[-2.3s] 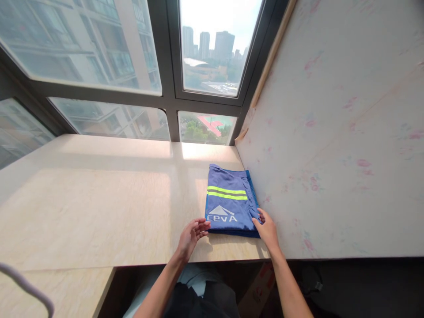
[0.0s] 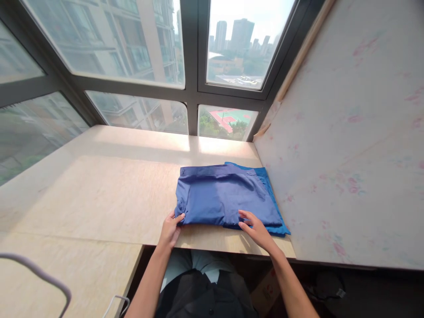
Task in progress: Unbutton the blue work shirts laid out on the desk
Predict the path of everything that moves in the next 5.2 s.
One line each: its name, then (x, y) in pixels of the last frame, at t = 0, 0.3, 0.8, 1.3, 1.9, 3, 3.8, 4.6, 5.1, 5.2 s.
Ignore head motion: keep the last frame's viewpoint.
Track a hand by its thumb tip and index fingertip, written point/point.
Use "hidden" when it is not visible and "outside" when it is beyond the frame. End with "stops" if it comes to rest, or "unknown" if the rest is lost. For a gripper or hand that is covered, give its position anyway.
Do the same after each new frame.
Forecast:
purple-blue work shirt with reflective stripes: (225, 196) (218, 198) (221, 192) (197, 175) (195, 199) (195, 186) (193, 191) (192, 190) (196, 191) (197, 192)
left hand: (187, 214)/(183, 208) (175, 214)/(169, 209) (180, 193)/(178, 190) (154, 190)/(150, 188) (170, 205)/(170, 205) (176, 205)/(172, 211) (186, 226)/(186, 225) (193, 227)/(195, 235) (200, 227)/(202, 231) (201, 228)/(203, 230)
right hand: (240, 223)/(236, 212) (252, 198)/(256, 189) (253, 175)/(252, 175) unknown

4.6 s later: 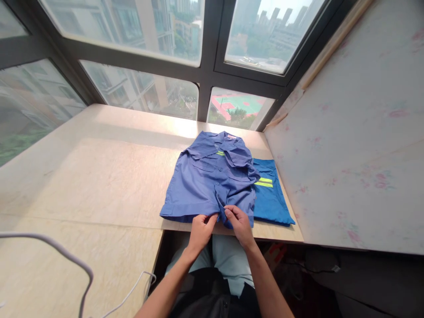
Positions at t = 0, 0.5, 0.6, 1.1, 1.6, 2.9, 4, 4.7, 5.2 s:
purple-blue work shirt with reflective stripes: (213, 178) (217, 179) (219, 180) (223, 183) (221, 183) (215, 182) (211, 189) stops
left hand: (218, 214)/(218, 222) (224, 214)/(224, 218) (226, 215)/(225, 217) (233, 217)/(227, 222) (226, 218)/(222, 219) (225, 222)/(223, 221) (219, 232)/(217, 222) (192, 225)/(194, 223) (216, 215)/(215, 208)
right hand: (226, 210)/(222, 210) (231, 209)/(226, 211) (233, 209)/(228, 211) (236, 219)/(232, 209) (233, 220)/(228, 220) (223, 218)/(225, 220) (223, 227)/(221, 228) (250, 215)/(248, 215) (227, 220)/(220, 211)

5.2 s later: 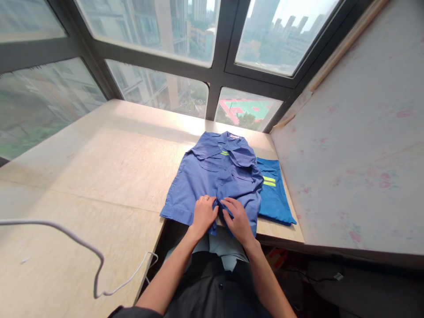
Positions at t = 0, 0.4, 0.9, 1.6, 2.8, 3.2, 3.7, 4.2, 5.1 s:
purple-blue work shirt with reflective stripes: (217, 179) (217, 180) (222, 180) (228, 180) (224, 182) (223, 182) stops
left hand: (217, 205)/(217, 199) (214, 203)/(219, 202) (225, 203)/(229, 204) (231, 204)/(235, 204) (228, 205)/(232, 206) (225, 205)/(229, 205) (227, 210)/(229, 201) (223, 208)/(229, 205) (225, 206)/(228, 208)
right hand: (227, 210)/(221, 201) (225, 204)/(220, 204) (234, 201)/(228, 196) (237, 207)/(233, 202) (233, 208)/(231, 202) (229, 208)/(229, 202) (234, 207)/(230, 204) (233, 207)/(230, 205) (230, 206)/(228, 207)

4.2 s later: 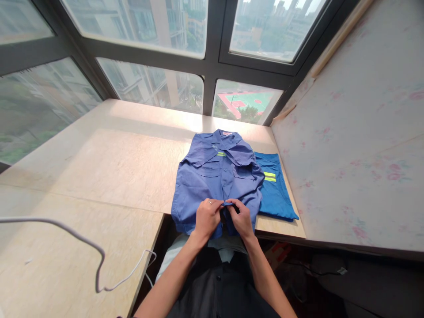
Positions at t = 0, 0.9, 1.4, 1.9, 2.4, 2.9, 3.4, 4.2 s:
left hand: (220, 206)/(225, 203) (221, 204)/(224, 206) (218, 201)/(221, 203) (204, 196)/(205, 197) (224, 199)/(220, 190) (219, 192)/(224, 185) (223, 191)/(226, 188) (222, 184)/(218, 187)
right hand: (230, 205)/(226, 203) (226, 204)/(224, 204) (222, 202)/(219, 201) (243, 196)/(241, 194) (235, 200)/(239, 206) (226, 192)/(221, 184) (232, 191)/(229, 190) (232, 186)/(222, 185)

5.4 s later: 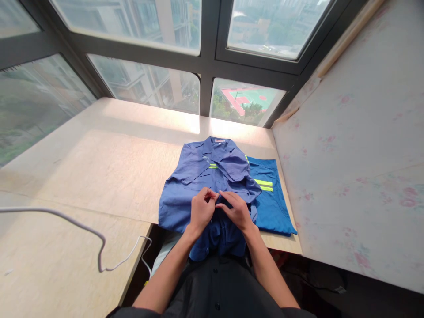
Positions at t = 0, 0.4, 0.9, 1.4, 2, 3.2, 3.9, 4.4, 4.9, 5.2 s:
purple-blue work shirt with reflective stripes: (209, 192) (209, 194) (210, 195) (209, 194) (209, 193) (206, 196) (204, 202) (206, 207) (209, 211) (208, 212)
left hand: (217, 195)/(216, 198) (215, 199)/(218, 201) (216, 200)/(219, 202) (224, 201)/(222, 197) (221, 200)/(223, 201) (214, 195)/(214, 185) (208, 192)/(211, 195) (217, 198)/(218, 192) (212, 198)/(219, 198) (222, 201)/(221, 198)
right hand: (218, 202)/(217, 192) (225, 200)/(218, 198) (227, 200)/(221, 200) (226, 198)/(222, 197) (225, 198)/(222, 197) (223, 202)/(231, 206) (216, 193)/(211, 192) (221, 197)/(217, 197) (223, 200)/(217, 199) (224, 199)/(220, 199)

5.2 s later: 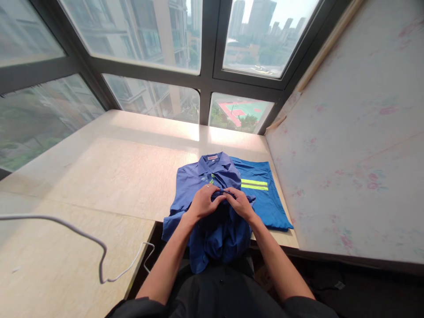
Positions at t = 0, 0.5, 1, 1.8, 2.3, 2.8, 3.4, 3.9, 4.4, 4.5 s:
purple-blue work shirt with reflective stripes: (209, 206) (208, 206) (209, 209) (206, 209) (204, 211) stops
left hand: (222, 195)/(221, 193) (215, 195)/(221, 197) (189, 194)/(194, 188) (206, 192)/(207, 182) (211, 190)/(216, 187) (209, 191)/(215, 191) (214, 196)/(215, 191) (208, 194)/(214, 192) (208, 195)/(211, 186) (207, 195)/(210, 187)
right hand: (224, 193)/(220, 195) (223, 192)/(221, 193) (241, 195)/(239, 190) (213, 192)/(209, 191) (216, 188)/(214, 193) (216, 190)/(215, 194) (216, 190)/(214, 193) (214, 194)/(208, 189) stops

